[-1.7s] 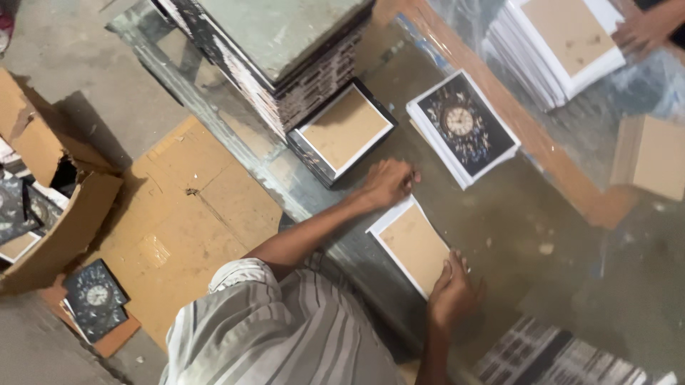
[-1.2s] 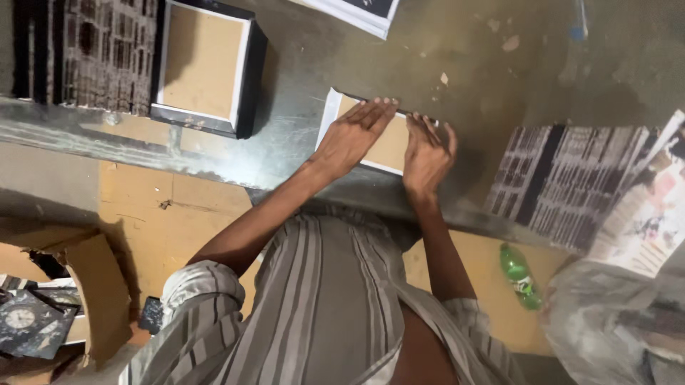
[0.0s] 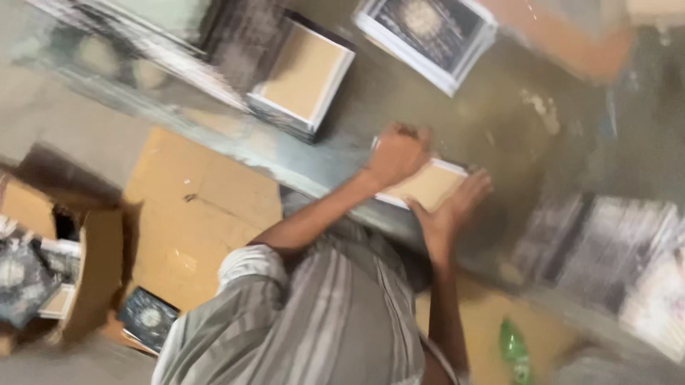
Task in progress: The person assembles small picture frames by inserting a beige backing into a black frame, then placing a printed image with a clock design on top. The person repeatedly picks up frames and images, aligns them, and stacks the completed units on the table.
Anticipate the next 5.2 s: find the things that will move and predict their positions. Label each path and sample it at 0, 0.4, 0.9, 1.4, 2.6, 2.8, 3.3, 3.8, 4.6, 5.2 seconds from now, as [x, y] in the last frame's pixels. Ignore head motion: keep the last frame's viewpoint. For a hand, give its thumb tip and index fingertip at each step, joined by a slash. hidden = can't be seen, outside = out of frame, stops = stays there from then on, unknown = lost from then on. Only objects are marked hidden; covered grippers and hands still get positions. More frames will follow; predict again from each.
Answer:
clock-print cover board with beige backing: [425, 184] [421, 195] [425, 181] [423, 188] [418, 190] [419, 191] [416, 191] [415, 191] [421, 193] [415, 202]
left hand: [425, 157]/[420, 144] [409, 185]/[397, 186] [430, 140]/[435, 141] [435, 129]/[443, 146] [436, 138]/[436, 145] [437, 139]/[438, 147] [436, 140]/[439, 148] [435, 140]/[438, 147] [438, 141]/[443, 148] [427, 158]/[444, 143]
right hand: [408, 200]/[473, 177] [463, 189]/[507, 191] [480, 180]/[479, 170] [491, 174]/[481, 177] [484, 167]/[458, 177] [482, 166]/[456, 178] [470, 171]/[451, 175] [475, 167]/[451, 174] [477, 183]/[464, 172] [462, 182]/[466, 176]

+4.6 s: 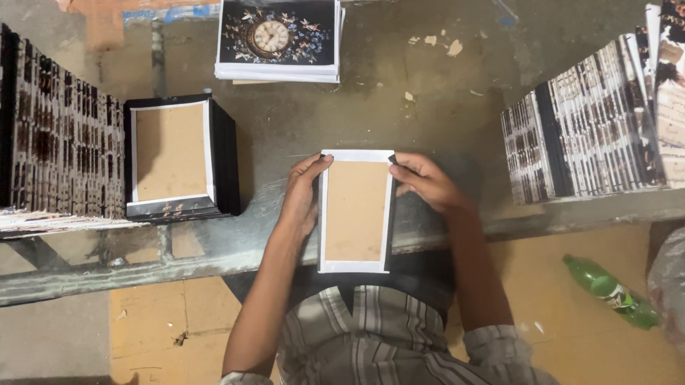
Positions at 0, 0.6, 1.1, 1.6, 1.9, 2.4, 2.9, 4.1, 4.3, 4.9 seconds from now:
clock-print cover board with beige backing: [356, 212] [356, 222] [350, 225] [338, 223] [332, 260] [341, 244] [350, 231] [406, 213] [396, 214] [368, 228]
left hand: [330, 160]/[341, 162] [334, 180]/[337, 158] [330, 202]/[345, 185] [338, 113]/[340, 105] [384, 162]/[388, 141] [406, 159]/[410, 138] [368, 173]/[355, 164] [332, 233]/[341, 244] [315, 221]/[336, 223] [321, 189]/[341, 206]
right hand: [394, 168]/[379, 167] [382, 177]/[380, 170] [366, 209]/[365, 166] [365, 210]/[363, 186] [369, 219]/[374, 198] [378, 230]/[443, 183] [354, 261]/[414, 191] [407, 247]/[420, 221] [392, 247]/[396, 220] [409, 186]/[391, 195]

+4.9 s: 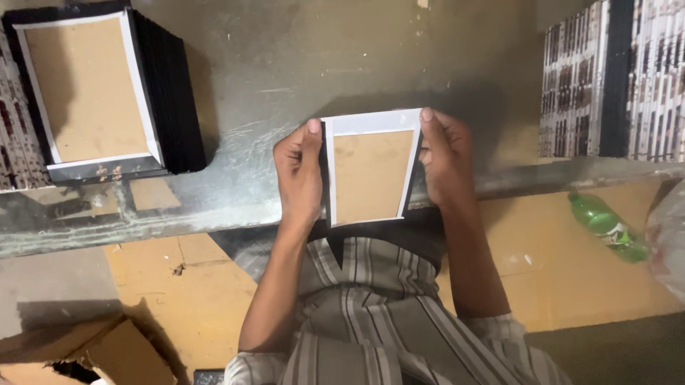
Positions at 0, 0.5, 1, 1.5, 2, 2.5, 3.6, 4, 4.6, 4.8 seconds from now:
clock-print cover board with beige backing: [370, 169] [360, 177] [352, 180] [353, 184] [352, 187] [324, 203] [102, 92] stops
left hand: [311, 119]/[338, 139] [329, 131]/[334, 138] [316, 137]/[325, 126] [338, 167]/[344, 141] [376, 96]/[375, 70] [411, 89]/[426, 63] [256, 21]/outside outside outside outside
right hand: [426, 112]/[401, 123] [396, 130]/[387, 125] [386, 135]/[387, 122] [370, 182]/[360, 130] [366, 171]/[364, 142] [347, 168]/[427, 101] [404, 148]/[447, 103] [410, 143]/[445, 103] [414, 145]/[441, 110] [415, 145]/[439, 112]

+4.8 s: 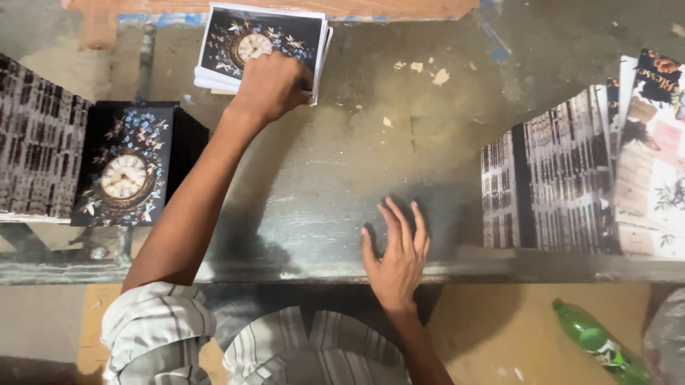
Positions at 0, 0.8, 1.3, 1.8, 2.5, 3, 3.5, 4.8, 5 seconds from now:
clock-print cover board with beige backing: [262, 45] [260, 2] [271, 34] [267, 42] [266, 41] [272, 40] [351, 79] [306, 121] [310, 124]
left hand: [307, 95]/[306, 88] [273, 14]/[268, 15] [303, 64]/[304, 48] [313, 101]/[311, 88] [309, 85]/[310, 82] [311, 59]/[302, 52] outside [240, 113]/[271, 124] [236, 114]/[269, 126]
right hand: [366, 231]/[383, 206] [370, 227]/[383, 206] [357, 202]/[368, 175] [340, 97]/[339, 70] [337, 97]/[331, 85] [326, 112]/[320, 87] [340, 98]/[342, 73] [361, 83]/[345, 88] [360, 81]/[343, 89]

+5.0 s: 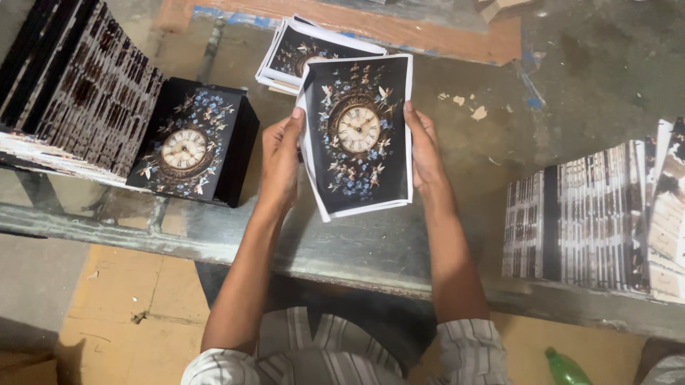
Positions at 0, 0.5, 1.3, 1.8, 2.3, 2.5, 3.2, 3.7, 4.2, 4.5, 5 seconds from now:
clock-print cover board with beige backing: [359, 135] [355, 150] [355, 183] [348, 188] [352, 197] [355, 198] [452, 175] [356, 247] [360, 240] [365, 220] [363, 229]
clock-print cover board with white edges: hidden hidden [339, 162] [330, 168] [339, 174] [342, 175] [230, 65] [314, 103] stops
left hand: [297, 112]/[321, 128] [323, 145]/[329, 150] [351, 199]/[344, 192] [344, 202]/[333, 198] [341, 211]/[337, 203] [342, 214]/[339, 207] [161, 91]/[168, 85] [355, 233]/[391, 188] [331, 223]/[351, 208] [349, 196]/[357, 181] [340, 224]/[357, 205]
right hand: [407, 106]/[389, 110] [338, 171]/[357, 145] [360, 209]/[366, 195] [364, 210]/[365, 206] [360, 212]/[365, 204] [364, 212]/[369, 207] [500, 203]/[496, 180] [386, 237]/[387, 225] [387, 223]/[388, 208] [392, 206]/[393, 197] [371, 226]/[367, 205]

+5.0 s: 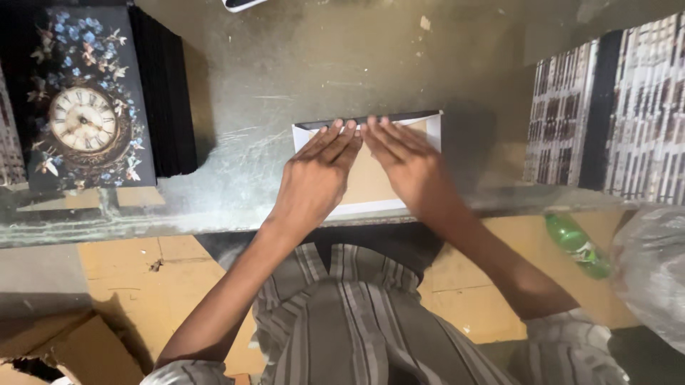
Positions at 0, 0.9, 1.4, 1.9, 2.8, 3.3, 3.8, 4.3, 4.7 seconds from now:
clock-print cover board with beige backing: [368, 166] [363, 156] [363, 167] [361, 192] [371, 178] [368, 176] [371, 175] [370, 178] [367, 181]
left hand: [338, 164]/[354, 135] [359, 181]/[323, 118] [345, 142]/[321, 139] [302, 173]/[313, 96] [342, 172]/[355, 139] [332, 169]/[352, 147] [385, 211]/[360, 135] [379, 210]/[349, 139] [325, 196]/[273, 142]
right hand: [378, 159]/[368, 134] [379, 180]/[427, 112] [365, 191]/[447, 119] [415, 203]/[410, 193] [415, 166]/[402, 144] [372, 196]/[397, 137] [377, 198]/[425, 137] [383, 202]/[431, 138] [383, 200]/[441, 136]

